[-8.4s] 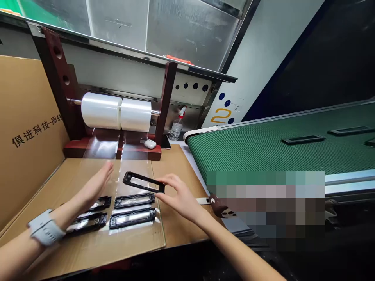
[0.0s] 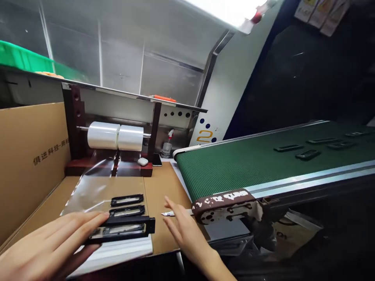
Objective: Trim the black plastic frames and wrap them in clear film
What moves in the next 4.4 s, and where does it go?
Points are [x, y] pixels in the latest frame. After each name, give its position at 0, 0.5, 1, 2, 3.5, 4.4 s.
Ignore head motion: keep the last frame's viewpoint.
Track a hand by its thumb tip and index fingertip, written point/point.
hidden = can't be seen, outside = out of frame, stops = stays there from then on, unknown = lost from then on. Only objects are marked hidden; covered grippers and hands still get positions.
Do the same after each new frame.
black plastic frame: hidden hidden hidden [68, 239] [93, 234] [89, 236]
white and black utility knife: [186, 212] [178, 214] [174, 215] [145, 239] [152, 219] [174, 207]
right hand: [168, 217]/[167, 198] [177, 215]/[171, 211] [175, 214]/[167, 209] [134, 240]/[123, 234] [124, 246]/[114, 241] [161, 205]/[157, 199]

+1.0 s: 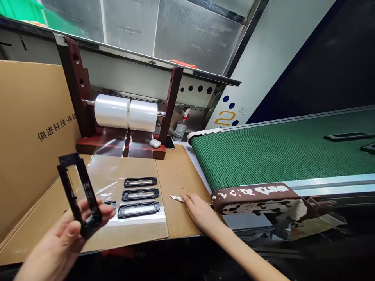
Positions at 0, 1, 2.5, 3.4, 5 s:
black plastic frame: hidden [79, 225] [106, 223] [101, 225] hidden
white and black utility knife: [189, 201] [164, 234] [171, 211] [189, 194] [188, 200]
right hand: [190, 201]/[181, 195] [154, 239]/[140, 231] [143, 248]/[130, 238] [177, 192]/[172, 185] [88, 259]/[89, 249]

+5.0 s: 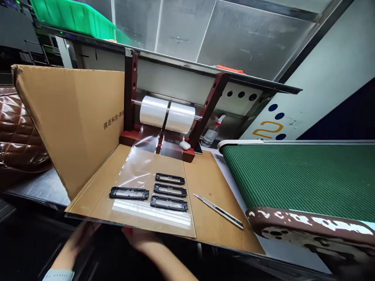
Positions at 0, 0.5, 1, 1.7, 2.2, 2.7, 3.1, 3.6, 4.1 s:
black plastic frame: hidden hidden hidden [175, 225] [181, 217] [156, 185] [143, 180] [138, 180] [136, 180]
right hand: [122, 236]/[122, 227] [110, 234]/[113, 222] [117, 240]/[122, 227] [194, 231]/[191, 215] [196, 228]/[193, 212] [167, 193]/[165, 182] [152, 186]/[150, 176] [147, 185]/[145, 177] [144, 184]/[142, 177]

